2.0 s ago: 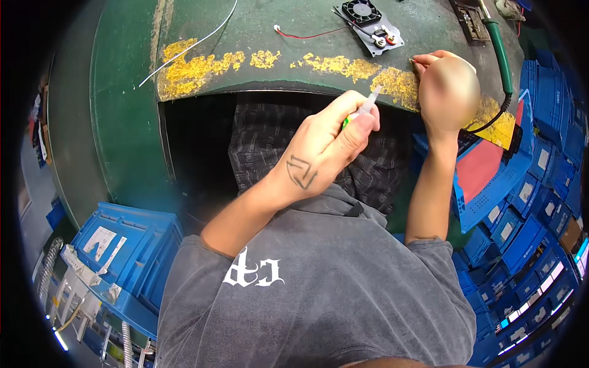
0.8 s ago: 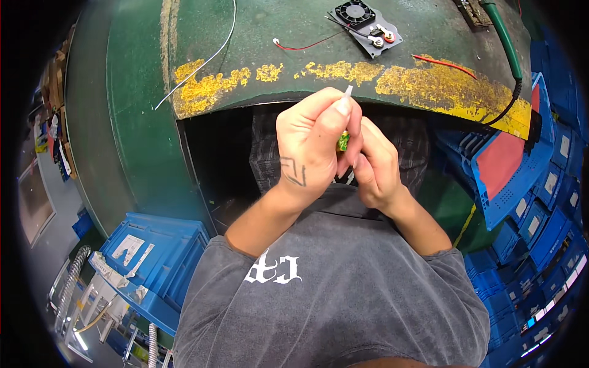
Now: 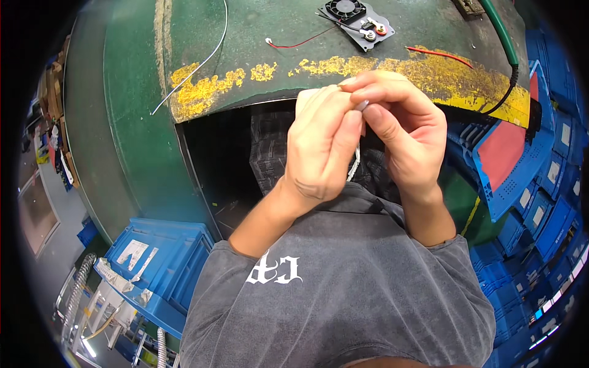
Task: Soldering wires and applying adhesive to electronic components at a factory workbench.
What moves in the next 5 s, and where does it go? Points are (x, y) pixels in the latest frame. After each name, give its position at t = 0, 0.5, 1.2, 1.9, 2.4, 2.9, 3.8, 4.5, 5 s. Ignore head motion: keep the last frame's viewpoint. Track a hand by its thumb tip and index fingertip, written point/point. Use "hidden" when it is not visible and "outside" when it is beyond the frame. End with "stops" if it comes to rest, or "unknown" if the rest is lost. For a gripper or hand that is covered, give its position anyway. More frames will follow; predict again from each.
yellow-green adhesive tube with white nozzle: (357, 112) (354, 128) (348, 92) (336, 89) (374, 112) (356, 100) (366, 105) (369, 96) (366, 88)
left hand: (356, 112)/(364, 102) (356, 134)/(359, 109) (410, 135)/(405, 94) (430, 133)/(410, 75) (378, 125)/(379, 118) (355, 105)/(366, 123) (370, 123)/(379, 121) (365, 114)/(378, 119) (359, 102)/(372, 105)
right hand: (370, 113)/(358, 92) (351, 134)/(357, 115) (353, 135)/(357, 134) (379, 124)/(379, 117) (408, 85)/(407, 77) (369, 110)/(345, 94) (382, 96)/(355, 95) (374, 101)/(345, 101) (364, 96)/(340, 94)

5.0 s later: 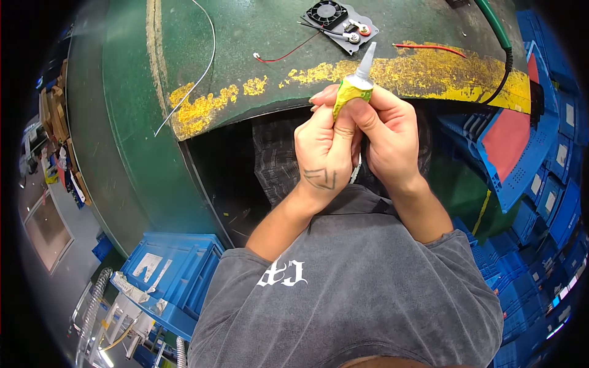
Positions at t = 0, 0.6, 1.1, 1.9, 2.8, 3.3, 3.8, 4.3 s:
yellow-green adhesive tube with white nozzle: (354, 92) (358, 89) (343, 117) (350, 110) (365, 118) (371, 125) stops
left hand: (349, 107)/(363, 108) (352, 105)/(368, 106) (361, 136)/(325, 60) (379, 104)/(372, 102) (357, 103)/(373, 92) (358, 113)/(367, 93) (353, 117)/(352, 98) (336, 102)/(334, 85)
right hand: (352, 101)/(330, 101) (352, 94)/(327, 97) (348, 121)/(326, 124) (335, 123)/(331, 121) (352, 121)/(336, 111) (344, 123)/(349, 97) (347, 126)/(355, 115) (351, 127)/(356, 116)

